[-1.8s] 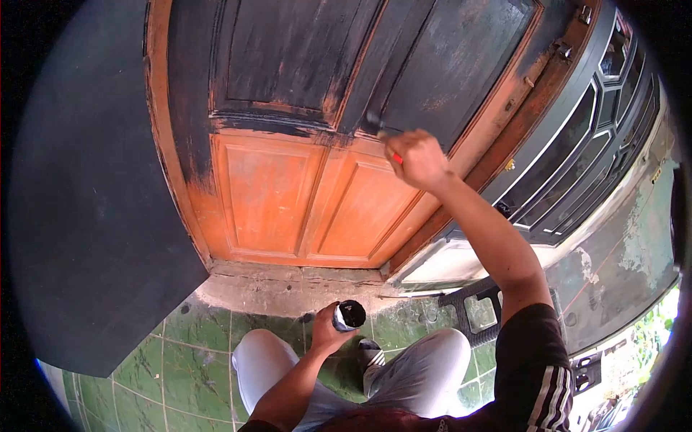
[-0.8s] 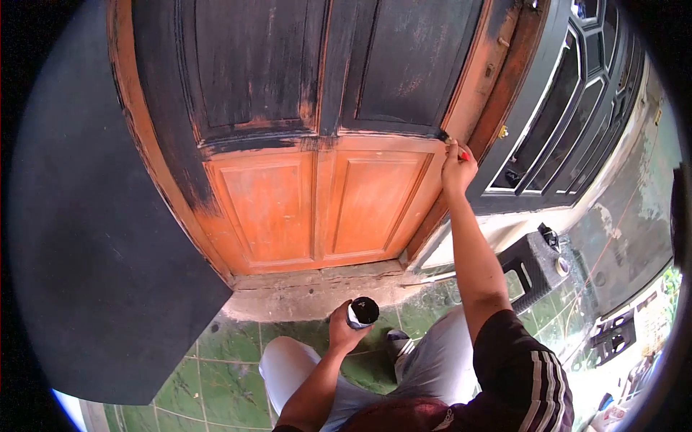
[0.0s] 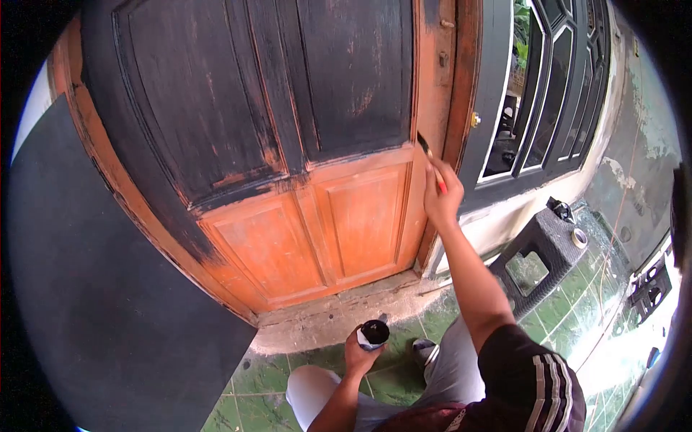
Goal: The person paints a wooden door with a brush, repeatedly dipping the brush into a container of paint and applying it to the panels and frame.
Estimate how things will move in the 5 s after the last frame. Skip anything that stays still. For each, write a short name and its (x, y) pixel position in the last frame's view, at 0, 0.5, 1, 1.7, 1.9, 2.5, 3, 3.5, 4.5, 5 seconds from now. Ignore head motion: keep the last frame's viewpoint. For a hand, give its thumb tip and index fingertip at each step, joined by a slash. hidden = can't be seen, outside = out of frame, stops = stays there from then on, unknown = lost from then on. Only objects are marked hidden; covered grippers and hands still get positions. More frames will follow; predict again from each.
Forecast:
paintbrush with red-tipped handle: (431, 162) (393, 228) (379, 258) (373, 269) (377, 264) (368, 270) (365, 274) (360, 272) (286, 23) outside
cup of black paint: (373, 335) (359, 328) (354, 290) (361, 289) (359, 287) (352, 285) (343, 294) (338, 296) (196, 126) (175, 47)
left hand: (385, 346)/(369, 329) (373, 335)/(358, 324) (370, 298)/(346, 281) (380, 299)/(350, 279) (379, 297)/(350, 277) (370, 296)/(340, 277) (364, 302)/(336, 285) (356, 303)/(333, 288) (234, 121)/(191, 120) (200, 39)/(189, 44)
right hand: (429, 166)/(433, 158) (395, 224)/(396, 227) (378, 249)/(383, 253) (369, 265)/(377, 263) (373, 257)/(379, 256) (370, 264)/(376, 266) (366, 266)/(372, 271) (362, 261)/(364, 266) (287, 12)/(296, 25) outside

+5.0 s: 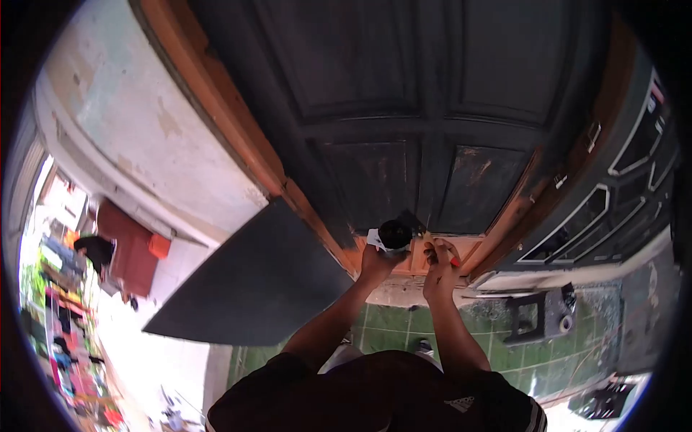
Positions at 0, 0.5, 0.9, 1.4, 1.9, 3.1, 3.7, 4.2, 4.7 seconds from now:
paintbrush with red-tipped handle: (429, 240) (417, 194) (413, 167) (413, 184) (419, 208) (400, 159) (407, 158) (395, 162) (322, 160)
cup of black paint: (391, 238) (330, 237) (307, 256) (302, 264) (300, 265) (306, 258) (302, 259) stops
left hand: (407, 254)/(397, 235) (342, 256)/(339, 240) (315, 276)/(314, 253) (310, 282)/(309, 263) (308, 283)/(306, 263) (314, 276)/(313, 257) (310, 279)/(310, 257) (308, 279)/(308, 258) (307, 277)/(301, 255)
right hand: (440, 241)/(436, 243) (422, 198)/(421, 197) (417, 164)/(417, 164) (417, 181)/(414, 185) (422, 206)/(419, 210) (397, 156)/(399, 161) (407, 153)/(407, 160) (401, 154)/(397, 161) (321, 156)/(321, 162)

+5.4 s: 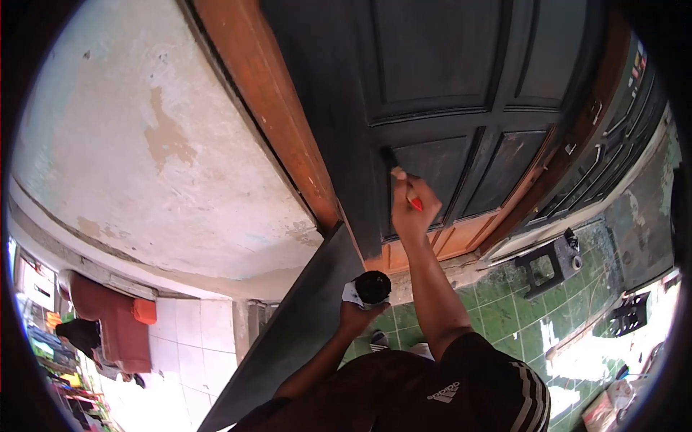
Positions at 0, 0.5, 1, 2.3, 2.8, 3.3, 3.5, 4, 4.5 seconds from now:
cup of black paint: (370, 289) (369, 291) (370, 294) (365, 297) (349, 302) (357, 300) (354, 301) (360, 301) (361, 302)
left hand: (387, 305)/(373, 284) (387, 307)/(378, 289) (388, 310)/(377, 292) (382, 313)/(373, 295) (379, 310)/(368, 293) (379, 314)/(369, 294) stops
right hand: (397, 175)/(399, 178) (391, 191)/(391, 183) (392, 190)/(397, 180) (410, 177)/(405, 175) (399, 169)/(391, 171) (423, 179)/(415, 178) (404, 174)/(396, 175) (414, 171)/(408, 171) (403, 173)/(396, 174)

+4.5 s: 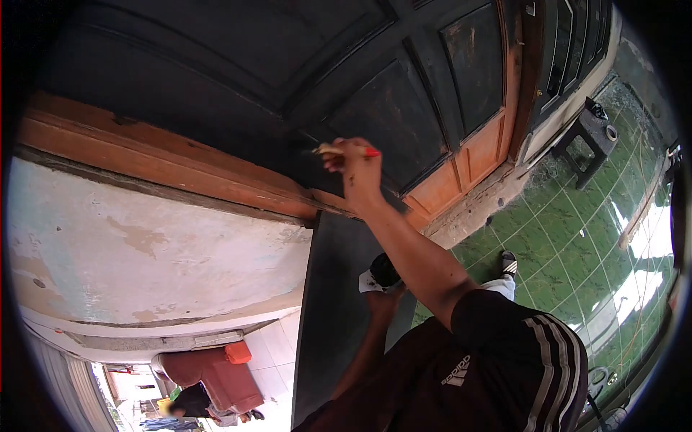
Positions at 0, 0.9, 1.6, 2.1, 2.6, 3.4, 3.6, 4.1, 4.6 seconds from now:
paintbrush with red-tipped handle: (334, 150) (341, 131) (358, 116) (433, 74) (432, 87) (348, 141) (414, 69) (391, 160) (387, 258)
cup of black paint: (382, 274) (386, 264) (389, 251) (422, 240) (448, 248) (443, 245) (435, 250) (395, 248) (397, 257)
left hand: (408, 282)/(392, 265) (409, 274)/(393, 258) (414, 255)/(394, 246) (449, 239)/(423, 232) (471, 246)/(437, 245) (462, 245)/(424, 249) (456, 253)/(416, 250) (417, 257)/(379, 239) (420, 269)/(384, 241)
right hand: (342, 139)/(336, 143) (332, 129)/(341, 135) (352, 111)/(352, 115) (430, 81)/(434, 78) (427, 94)/(429, 91) (352, 144)/(346, 138) (414, 72)/(412, 63) (391, 153)/(393, 150) (377, 263)/(386, 253)

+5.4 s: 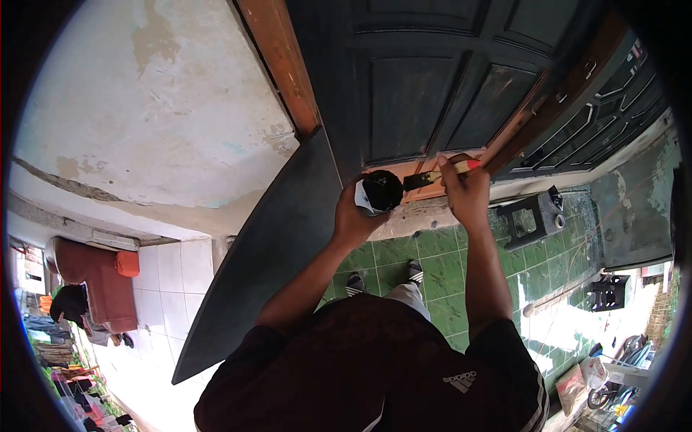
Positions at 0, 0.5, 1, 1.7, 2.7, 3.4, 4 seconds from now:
paintbrush with red-tipped handle: (439, 174) (452, 172) (469, 96) (458, 93) (387, 83) (374, 86) (447, 95)
cup of black paint: (379, 192) (380, 180) (359, 197) (335, 209) (309, 225) (310, 229) (311, 233)
left hand: (388, 211)/(370, 181) (396, 201)/(381, 177) (376, 216)/(365, 193) (354, 229)/(333, 199) (327, 243)/(306, 217) (329, 248)/(307, 221) (332, 252)/(309, 225)
right hand: (439, 161)/(441, 170) (454, 174)/(455, 173) (476, 103)/(472, 102) (461, 98)/(460, 95) (396, 87)/(393, 84) (386, 82)/(379, 85) (454, 98)/(448, 94)

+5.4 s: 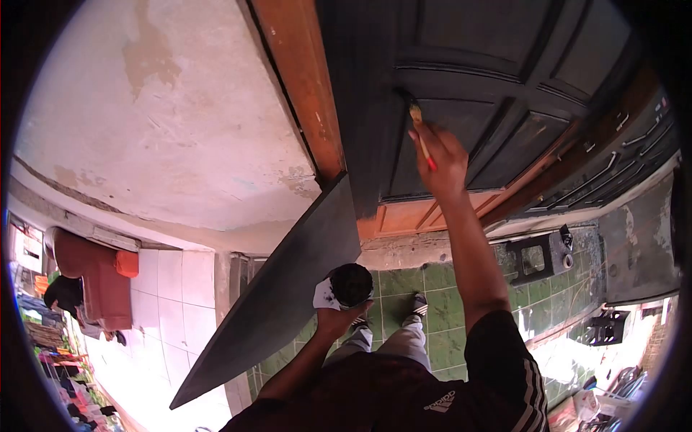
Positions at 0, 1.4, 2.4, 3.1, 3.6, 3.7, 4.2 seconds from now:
paintbrush with red-tipped handle: (418, 125) (471, 151) (480, 203) (477, 248) (492, 227) (492, 223) (496, 157)
cup of black paint: (347, 287) (366, 279) (419, 273) (452, 254) (452, 239) (451, 233) (447, 186)
left hand: (370, 303)/(352, 279) (389, 293)/(375, 273) (441, 279)/(404, 263) (469, 266)/(435, 242) (465, 254)/(431, 230) (465, 248)/(433, 225) (462, 200)/(433, 178)
right hand: (411, 139)/(412, 123) (472, 166)/(470, 157) (478, 209)/(479, 200) (466, 255)/(469, 246) (487, 228)/(488, 224) (486, 224)/(485, 220) (497, 158)/(492, 153)

